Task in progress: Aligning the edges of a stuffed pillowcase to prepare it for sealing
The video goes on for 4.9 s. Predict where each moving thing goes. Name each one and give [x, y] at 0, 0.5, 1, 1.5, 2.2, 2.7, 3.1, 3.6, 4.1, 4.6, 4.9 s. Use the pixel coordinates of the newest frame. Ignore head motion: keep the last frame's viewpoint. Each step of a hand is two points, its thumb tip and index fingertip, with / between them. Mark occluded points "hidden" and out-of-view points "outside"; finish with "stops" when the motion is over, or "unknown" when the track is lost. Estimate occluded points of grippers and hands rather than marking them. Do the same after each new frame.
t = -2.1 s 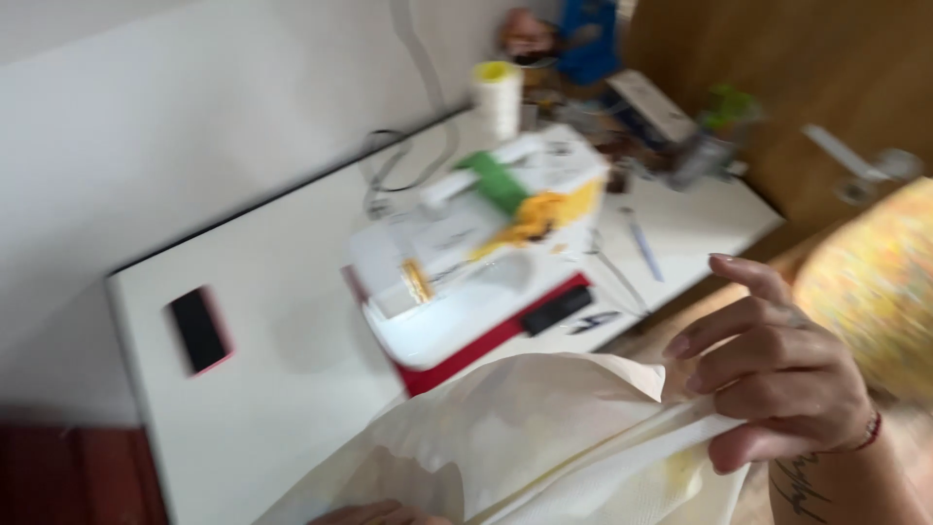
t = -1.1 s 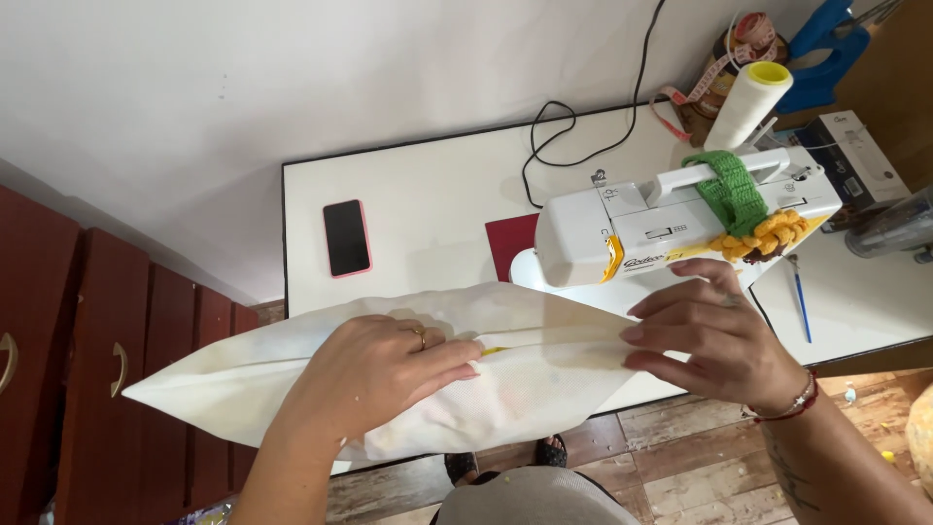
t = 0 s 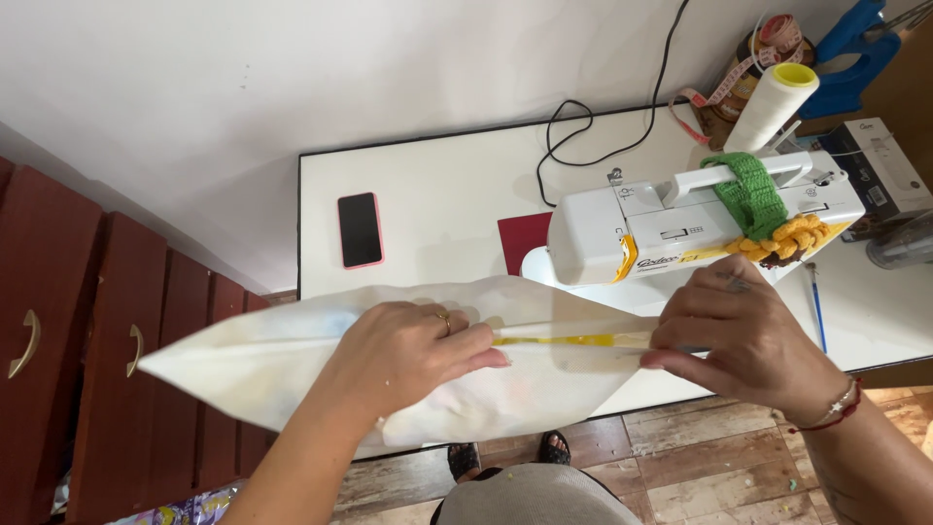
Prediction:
white stuffed pillowcase: [408, 362] [419, 364] [416, 367] [419, 364] [435, 356] [441, 365] [438, 366] [437, 379] stops
left hand: [502, 354]/[462, 344] [504, 338]/[496, 307] [503, 333]/[475, 326] [504, 342]/[481, 339] [583, 353]/[570, 311] [572, 335]/[560, 329] [557, 326]/[552, 323] [561, 328]/[537, 343] [564, 337]/[538, 352] [567, 341]/[539, 355] [561, 337]/[553, 345]
right hand: [641, 361]/[655, 349] [626, 310]/[662, 316] [628, 314]/[650, 319] [594, 327]/[594, 322] [615, 325]/[621, 326] [621, 318]/[613, 310] [683, 280]/[685, 271] [779, 263]/[801, 257] [777, 268]/[790, 276] [768, 267]/[792, 275] [785, 271]/[791, 267]

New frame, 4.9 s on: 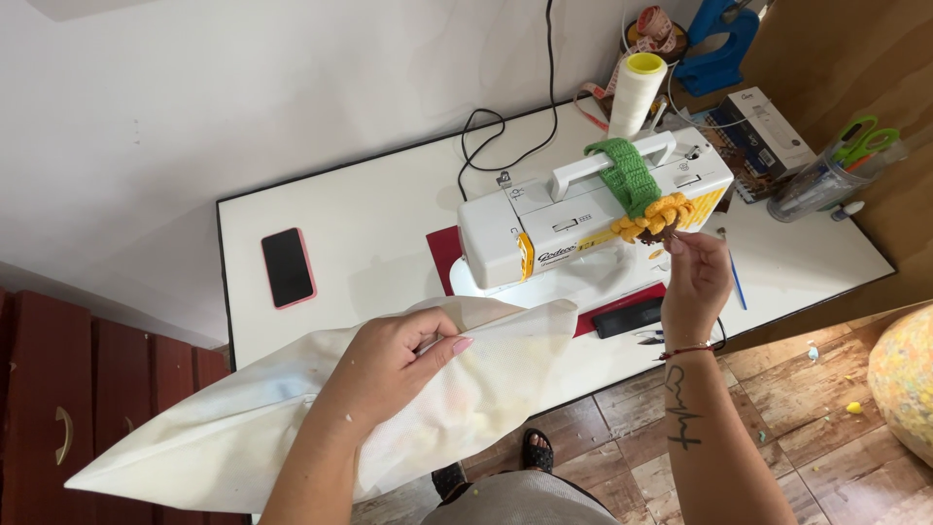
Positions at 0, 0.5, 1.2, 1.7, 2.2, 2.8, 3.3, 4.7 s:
white stuffed pillowcase: [335, 413] [340, 403] [332, 404] [333, 402] [334, 403] [336, 399] [334, 399] [359, 389]
sewing pin: [671, 229] [608, 267] [482, 345] [473, 336] [480, 342] hidden hidden [480, 345]
left hand: [460, 341]/[455, 350] [468, 331]/[452, 345] [471, 332]/[456, 346] [466, 336]/[455, 345] [471, 337]/[458, 348] [469, 352]/[456, 335] [453, 346]/[460, 345] [437, 360]/[402, 358]
right hand: [676, 241]/[681, 236] [559, 367]/[568, 371] [492, 342]/[494, 347] [485, 335]/[484, 338] [492, 343]/[492, 335] [503, 330]/[506, 332] [504, 333]/[498, 333] [505, 342]/[518, 341]

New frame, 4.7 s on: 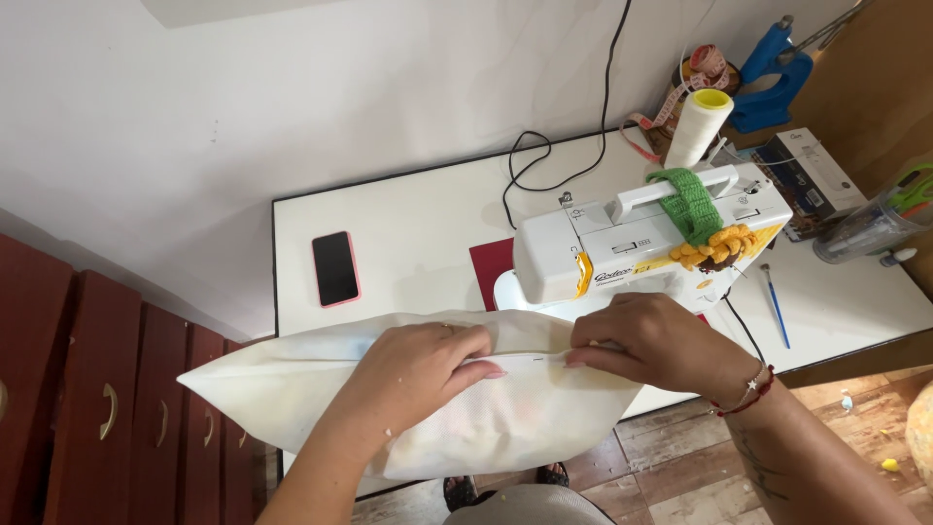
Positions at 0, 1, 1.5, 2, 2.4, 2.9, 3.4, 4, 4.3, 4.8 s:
white stuffed pillowcase: [423, 391] [419, 392] [420, 399] [419, 392] [426, 397] [421, 405] [420, 402] [424, 405] [421, 406] [415, 410]
sewing pin: hidden hidden hidden hidden hidden hidden hidden [711, 273] [719, 273] [694, 314]
left hand: [498, 369]/[463, 365] [576, 376]/[581, 368] [585, 364]/[564, 354] [660, 366]/[607, 338] [638, 377]/[603, 359] [632, 375]/[617, 369] [618, 372]/[604, 378] stops
right hand: [568, 358]/[579, 358] [642, 382]/[642, 367] [628, 355]/[638, 361] [624, 360]/[636, 354] [632, 356]/[642, 347] [636, 358]/[648, 348] [739, 297]/[743, 296] [709, 277]/[731, 280] [727, 281]/[734, 274] [808, 352]/[803, 354]

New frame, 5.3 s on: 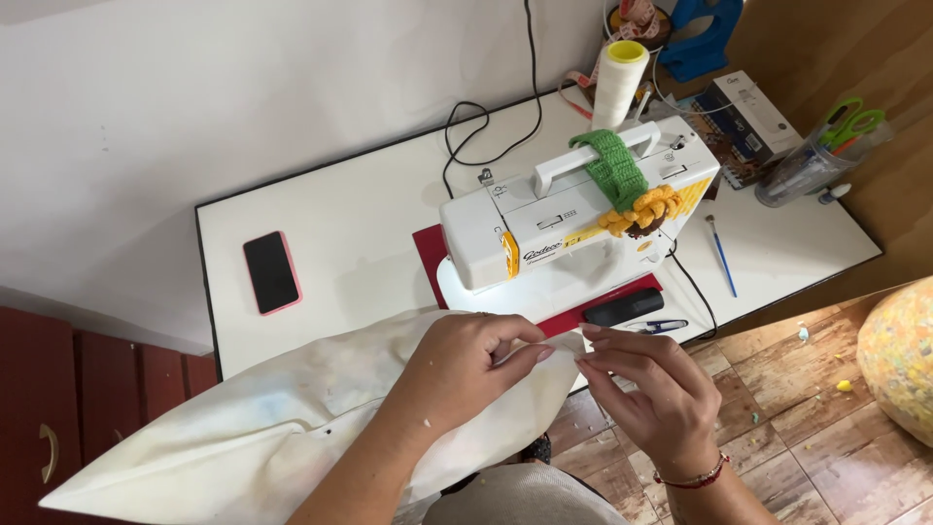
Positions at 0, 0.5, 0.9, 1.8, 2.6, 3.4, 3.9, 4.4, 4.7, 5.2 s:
white stuffed pillowcase: [328, 427] [327, 427] [329, 427] [335, 424] [349, 412] [435, 396] [428, 394] [434, 401] [430, 410] [425, 410]
sewing pin: [574, 357] [561, 345] [563, 346] [553, 351] hidden hidden hidden hidden hidden hidden
left hand: [548, 351]/[539, 351] [550, 344]/[535, 362] [555, 353]/[550, 350] [544, 366]/[553, 360] [512, 367]/[528, 335] [363, 418]/[350, 390] [339, 418]/[305, 400] [360, 425]/[312, 411] [354, 427]/[300, 409] [300, 426]/[281, 431]
right hand: [581, 357]/[593, 359] [565, 346]/[572, 344] [570, 346]/[574, 343] [561, 342]/[565, 343] [603, 334]/[623, 316] [673, 242]/[677, 236] [662, 233]/[663, 229] [749, 328]/[718, 303] [405, 353]/[408, 356] [428, 330]/[430, 327]

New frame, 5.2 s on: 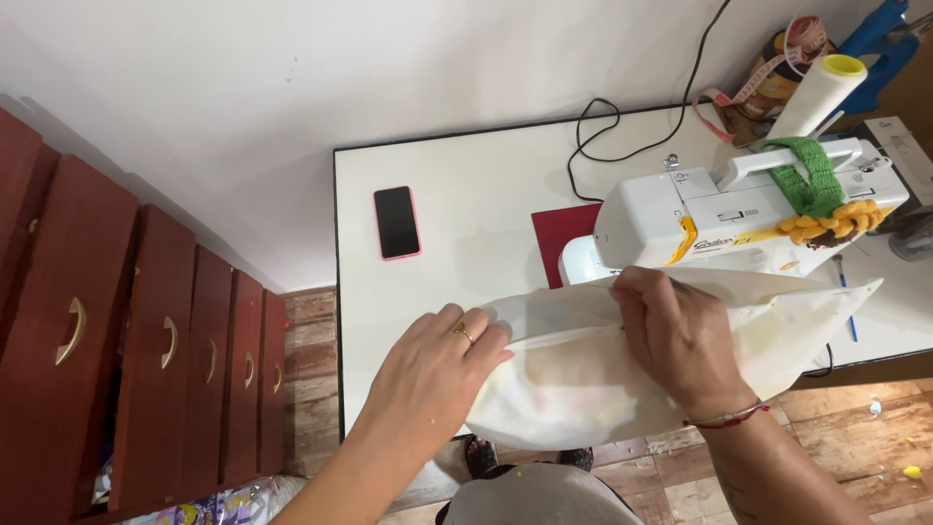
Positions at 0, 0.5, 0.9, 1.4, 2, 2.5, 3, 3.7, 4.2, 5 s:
white stuffed pillowcase: [627, 357] [634, 365] [631, 360] [636, 353] [650, 344] stops
left hand: [506, 347]/[490, 347] [474, 348]/[500, 347] [526, 341]/[519, 326] [542, 327]/[524, 333] [562, 309]/[560, 310] [548, 304]/[548, 305] [547, 299]/[542, 314] [544, 306]/[532, 322] [547, 312]/[538, 319] [537, 321]/[537, 308]
right hand: [625, 289]/[628, 285] [632, 294]/[631, 287] [623, 295]/[623, 291] [636, 288]/[633, 287] [647, 261]/[645, 258] [626, 244]/[626, 239] [583, 312]/[588, 311] [580, 313]/[584, 313] [570, 311]/[570, 317] [567, 311]/[574, 307]

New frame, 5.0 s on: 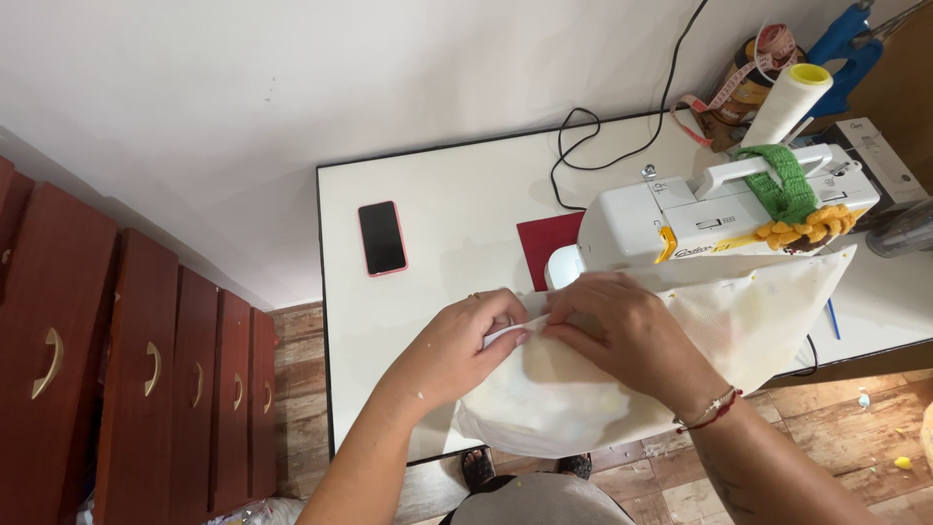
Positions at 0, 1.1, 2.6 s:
white stuffed pillowcase: [630, 357] [613, 366] [546, 360]
left hand: [520, 336]/[520, 323] [519, 369]/[531, 368] [394, 359]/[389, 356]
right hand: [550, 325]/[556, 321] [545, 372]/[546, 361] [856, 271]/[839, 276]

